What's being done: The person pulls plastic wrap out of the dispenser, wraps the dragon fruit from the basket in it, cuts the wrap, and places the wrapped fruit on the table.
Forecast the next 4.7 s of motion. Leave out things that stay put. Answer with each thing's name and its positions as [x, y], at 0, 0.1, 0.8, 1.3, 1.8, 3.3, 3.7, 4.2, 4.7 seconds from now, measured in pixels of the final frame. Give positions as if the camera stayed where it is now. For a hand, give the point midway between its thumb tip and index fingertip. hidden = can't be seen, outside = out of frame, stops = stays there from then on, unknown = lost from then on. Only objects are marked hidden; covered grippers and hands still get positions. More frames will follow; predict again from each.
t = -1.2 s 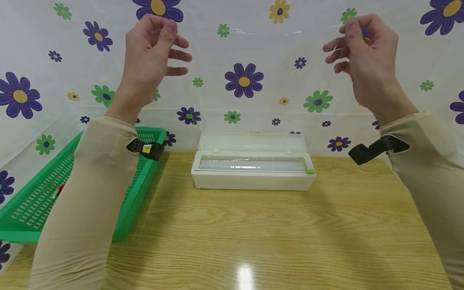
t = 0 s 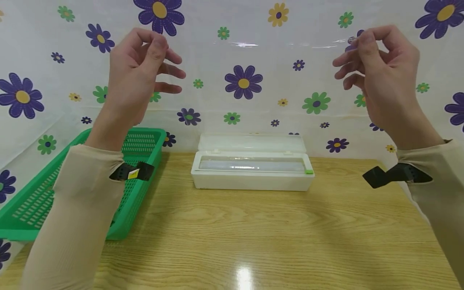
clear plastic wrap sheet: [258, 105] [259, 109] [260, 120] [261, 127] [260, 138] [259, 184] [261, 191] [258, 199] [256, 205]
left hand: [166, 51] [164, 56] [164, 69] [168, 74] [169, 84] [190, 135] [192, 147] [193, 157] [195, 162]
right hand: [342, 47] [344, 50] [346, 65] [344, 72] [337, 83] [321, 135] [319, 149] [315, 163] [309, 165]

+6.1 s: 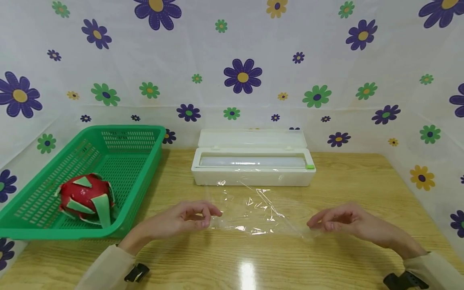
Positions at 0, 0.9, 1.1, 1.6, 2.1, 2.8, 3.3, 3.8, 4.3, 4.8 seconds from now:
clear plastic wrap sheet: [259, 211] [259, 223] [259, 225] [260, 218] [260, 220] [258, 217] [258, 222] stops
left hand: [203, 220] [200, 252] [199, 256] [202, 249] [201, 249] [202, 242] [197, 251] stops
right hand: [310, 222] [311, 256] [309, 262] [303, 251] [305, 253] [300, 250] [303, 257] [303, 253] [302, 254] [299, 251]

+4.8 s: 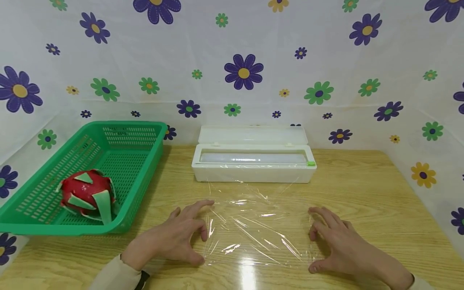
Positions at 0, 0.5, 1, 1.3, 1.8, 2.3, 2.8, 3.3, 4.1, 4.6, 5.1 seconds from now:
red dragon fruit: [87, 193] [87, 193] [87, 193] [87, 193] [87, 193] [87, 193] [87, 193] [88, 194] [93, 189] [95, 189] [105, 171]
left hand: [197, 245] [200, 241] [200, 220] [197, 206] [195, 201] [149, 169] [116, 167] [104, 187] [106, 183] [96, 181] [116, 162]
right hand: [298, 248] [300, 249] [301, 249] [302, 249] [299, 230] [286, 229] stops

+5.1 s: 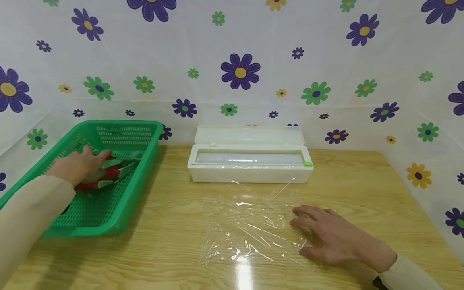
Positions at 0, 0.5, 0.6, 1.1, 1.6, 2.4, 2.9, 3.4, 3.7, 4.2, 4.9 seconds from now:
red dragon fruit: [99, 172] [102, 168] [102, 168] [102, 165] [99, 157] [99, 141] [105, 146] [111, 152] [119, 159] [144, 168] [187, 189]
left hand: [110, 163] [111, 160] [111, 158] [114, 162] [109, 154] [103, 142] [112, 149] [118, 156] [124, 162] [146, 173] [186, 195]

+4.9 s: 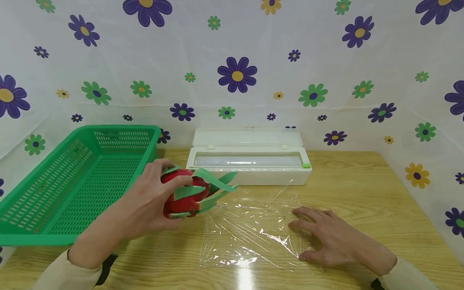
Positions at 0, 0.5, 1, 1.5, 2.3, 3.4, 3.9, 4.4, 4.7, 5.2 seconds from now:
red dragon fruit: [184, 193] [214, 200] [234, 199] [243, 199] [252, 202] [252, 205] [252, 208] [250, 210] stops
left hand: [183, 198] [210, 204] [230, 201] [239, 201] [250, 203] [249, 206] [254, 213] [253, 215] [229, 239] [203, 260]
right hand: [282, 235] [283, 235] [282, 236] [282, 236] [282, 235] [281, 236] [282, 237] [283, 238] [286, 235] [295, 265]

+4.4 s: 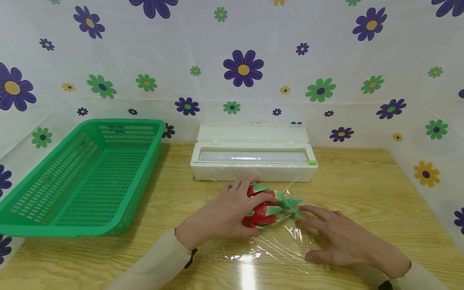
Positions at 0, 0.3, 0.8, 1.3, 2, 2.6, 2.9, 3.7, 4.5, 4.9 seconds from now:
clear plastic wrap sheet: [257, 220] [257, 220] [257, 220] [258, 218] [258, 212] [257, 209] stops
left hand: [257, 211] [233, 235] [207, 254] [203, 250] [206, 231] [201, 220] [199, 218] [194, 232] [185, 238] [189, 229]
right hand: [287, 234] [290, 231] [300, 261] [301, 258] [302, 252] [303, 236] [299, 236] [304, 243] [311, 245] [309, 244]

